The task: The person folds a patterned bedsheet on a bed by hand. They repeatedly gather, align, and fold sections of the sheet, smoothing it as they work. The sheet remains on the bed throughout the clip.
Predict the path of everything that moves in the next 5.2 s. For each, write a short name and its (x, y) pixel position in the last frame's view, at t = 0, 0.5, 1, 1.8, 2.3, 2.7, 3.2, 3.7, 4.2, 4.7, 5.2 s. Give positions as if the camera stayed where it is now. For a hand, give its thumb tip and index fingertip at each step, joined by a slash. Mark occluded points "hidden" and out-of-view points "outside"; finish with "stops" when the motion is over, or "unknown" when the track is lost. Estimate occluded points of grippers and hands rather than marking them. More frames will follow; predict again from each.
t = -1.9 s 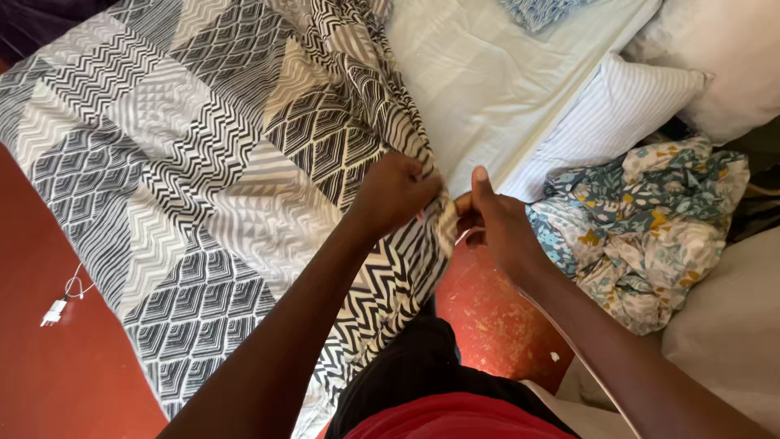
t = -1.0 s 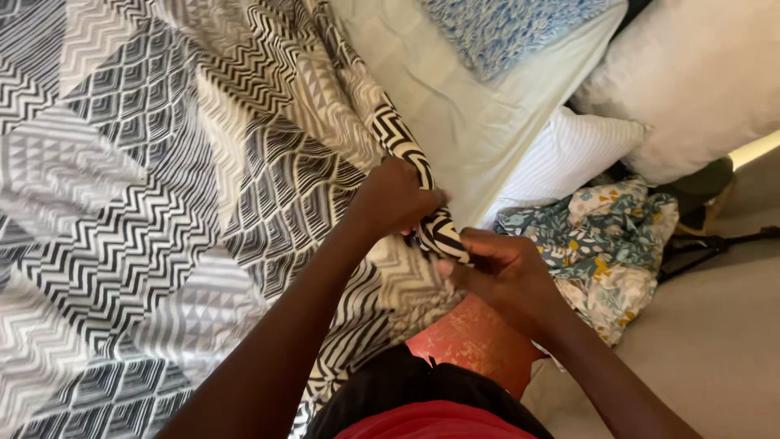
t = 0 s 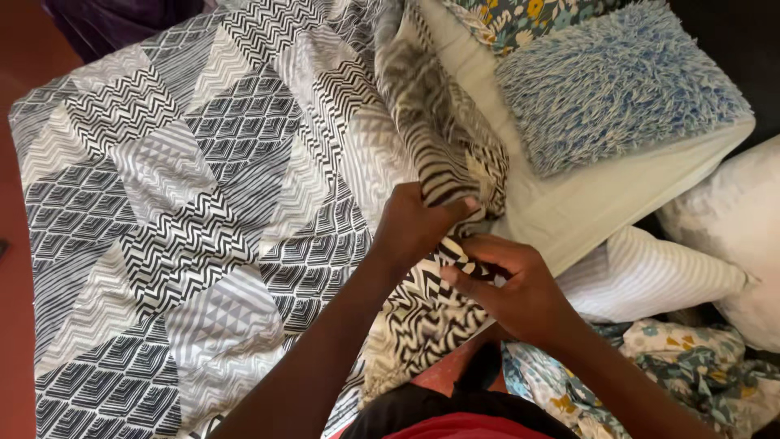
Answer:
black and white patterned bedsheet: (238, 213) (263, 185) (298, 150) (326, 126) (381, 125) (389, 137) (341, 216) (341, 216) (341, 216) (341, 216) (158, 374)
left hand: (470, 203)/(461, 209) (479, 229)/(469, 229) (490, 173)/(472, 154) (507, 203)/(521, 172) (604, 227)/(617, 221) (595, 232)/(605, 202) (420, 281)/(423, 274) outside outside outside outside
right hand: (455, 274)/(450, 254) (519, 160)/(511, 140) (492, 240)/(481, 215) (649, 114)/(604, 117) (654, 174)/(660, 180) (711, 179)/(757, 172) (516, 271)/(519, 263) (295, 369)/(287, 369) outside outside outside

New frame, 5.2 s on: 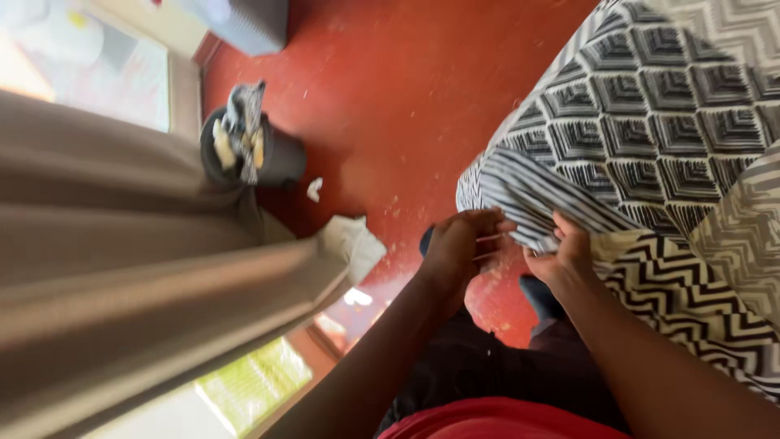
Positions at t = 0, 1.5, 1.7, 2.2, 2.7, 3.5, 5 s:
black and white patterned bedsheet: (652, 171) outside outside outside outside outside outside
left hand: (488, 215)/(502, 215) (678, 256)/(660, 261) (701, 277)/(692, 291) (421, 316)/(533, 296) (493, 306)/(513, 309) (478, 230)/(504, 218) (533, 25)/(521, 53)
right hand: (556, 203)/(552, 204) (518, 272)/(556, 281) (507, 262)/(501, 268) (521, 387)/(555, 360) (435, 350)/(475, 350) (408, 305)/(417, 305) (459, 113)/(470, 109)

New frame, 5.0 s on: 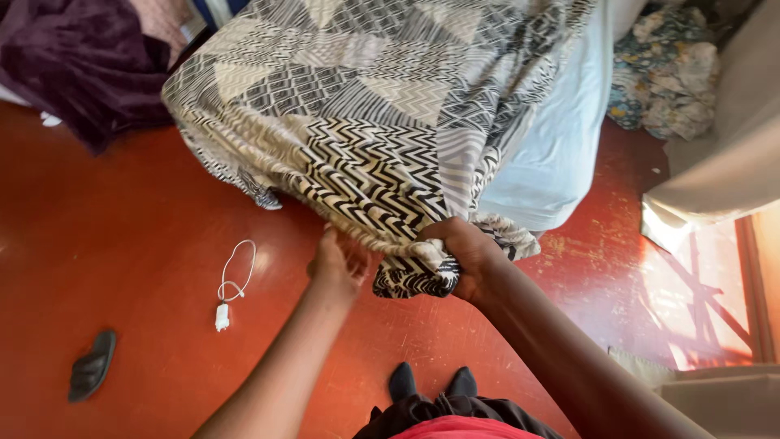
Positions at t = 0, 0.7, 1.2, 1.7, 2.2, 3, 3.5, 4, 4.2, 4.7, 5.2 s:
black and white patterned bedsheet: (378, 116) (385, 118) (363, 84) (384, 70) (395, 61) (316, 30) (291, 34) (311, 33) (314, 16) (308, 0) (329, 24)
left hand: (335, 221)/(352, 230) (273, 130)/(251, 122) (386, 187)/(378, 166) (357, 164)/(381, 182) (314, 130)/(341, 133) (273, 88)/(293, 102) (230, 109)/(252, 112) (187, 54)/(194, 60) (214, 40)/(222, 43) (273, 46)/(290, 40) (298, 113)/(319, 118)
right hand: (426, 236)/(418, 232) (484, 234)/(471, 244) (387, 136)/(371, 183) (397, 149)/(395, 153) (417, 135)/(421, 148) (284, 90)/(283, 97) (266, 65)/(265, 73) (277, 108)/(283, 113) (312, 101)/(315, 105) (337, 51)/(322, 73) (345, 103)/(329, 127)

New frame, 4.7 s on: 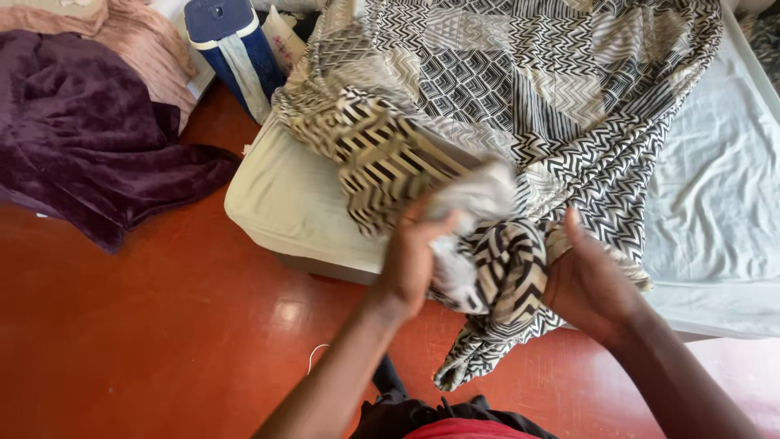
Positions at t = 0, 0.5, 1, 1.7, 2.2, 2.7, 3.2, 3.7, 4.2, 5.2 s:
black and white patterned bedsheet: (500, 128) (515, 148) (505, 168) (497, 164) (470, 165) (464, 164) (464, 171) (459, 186) (447, 202) (428, 228)
left hand: (460, 215)/(477, 196) (529, 324)/(543, 311) (485, 337)/(491, 317) (417, 271)/(426, 270) (393, 294)/(394, 291) (425, 316)/(455, 270) (443, 311)/(462, 264) (480, 337)/(496, 276) (479, 349)/(460, 360) (332, 316)/(327, 319)
right hand: (573, 213)/(509, 221) (556, 265)/(519, 291) (454, 271)/(478, 285) (496, 233)/(461, 244) (552, 277)/(533, 294) (478, 310)/(470, 299) (508, 331)/(496, 314) (505, 362)/(505, 333) (466, 422)/(467, 380) (408, 344)/(388, 356)

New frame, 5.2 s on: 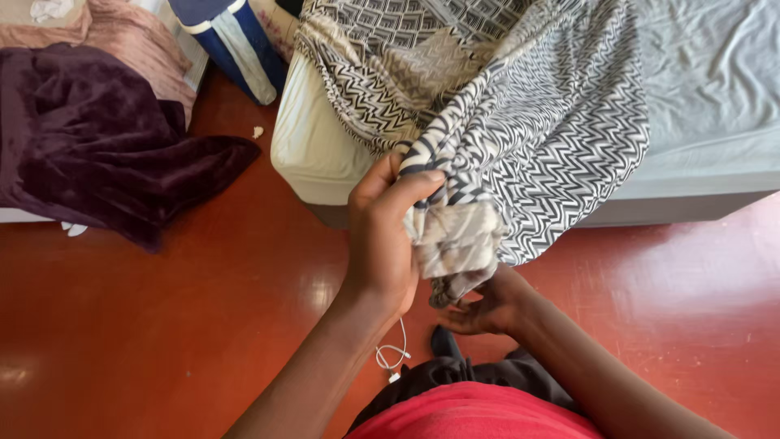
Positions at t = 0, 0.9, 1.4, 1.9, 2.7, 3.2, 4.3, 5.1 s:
black and white patterned bedsheet: (487, 110) (494, 147) (504, 120) (449, 90) (554, 29) (575, 38) (517, 54) (519, 70)
left hand: (432, 177)/(429, 179) (445, 252)/(429, 243) (539, 321)/(536, 199) (501, 231)/(508, 211) (593, 194)/(646, 100) (620, 241)/(679, 207) (583, 232)/(618, 206) (620, 286)/(654, 240)
right hand: (470, 257)/(450, 275) (593, 266)/(581, 252) (564, 312)/(567, 276) (567, 228)/(536, 228) (674, 217)/(667, 177) (692, 213)/(707, 167) (679, 239)/(687, 242) (599, 218)/(582, 222)

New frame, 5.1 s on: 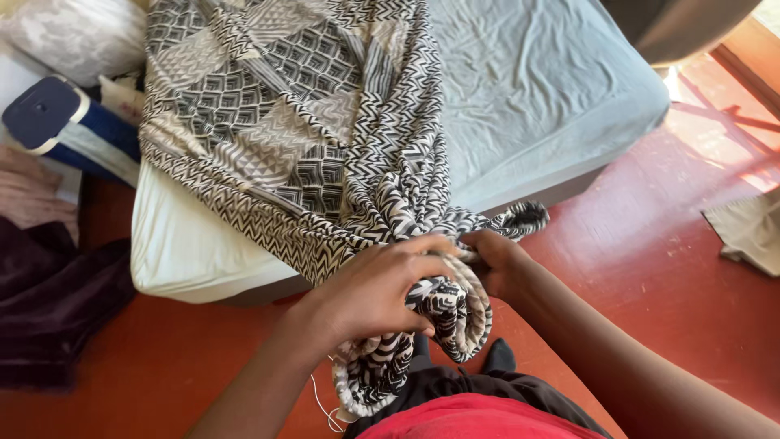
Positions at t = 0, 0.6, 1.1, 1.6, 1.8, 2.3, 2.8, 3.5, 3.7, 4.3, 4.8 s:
black and white patterned bedsheet: (311, 140) (377, 130) (405, 140) (388, 156) (369, 162) (246, 192) (224, 174) (218, 132) (232, 136) (278, 156) (286, 148)
left hand: (427, 335)/(450, 279) (465, 220)/(450, 190) (448, 248)/(416, 238) (470, 298)/(446, 292) (456, 326)/(442, 328) (307, 425)/(301, 417) (306, 312)/(307, 298) (302, 286)/(311, 291) (298, 321)/(300, 321) (341, 253)/(339, 244) (355, 195)/(357, 193)
right hand: (455, 234)/(443, 241) (662, 200)/(618, 198) (639, 265)/(627, 264) (421, 246)/(436, 284) (398, 266)/(419, 296) (345, 330)/(342, 318) (333, 348)/(331, 307) (357, 294)/(324, 300) (361, 314)/(354, 313) (373, 375)/(386, 355) (410, 421)/(420, 371)

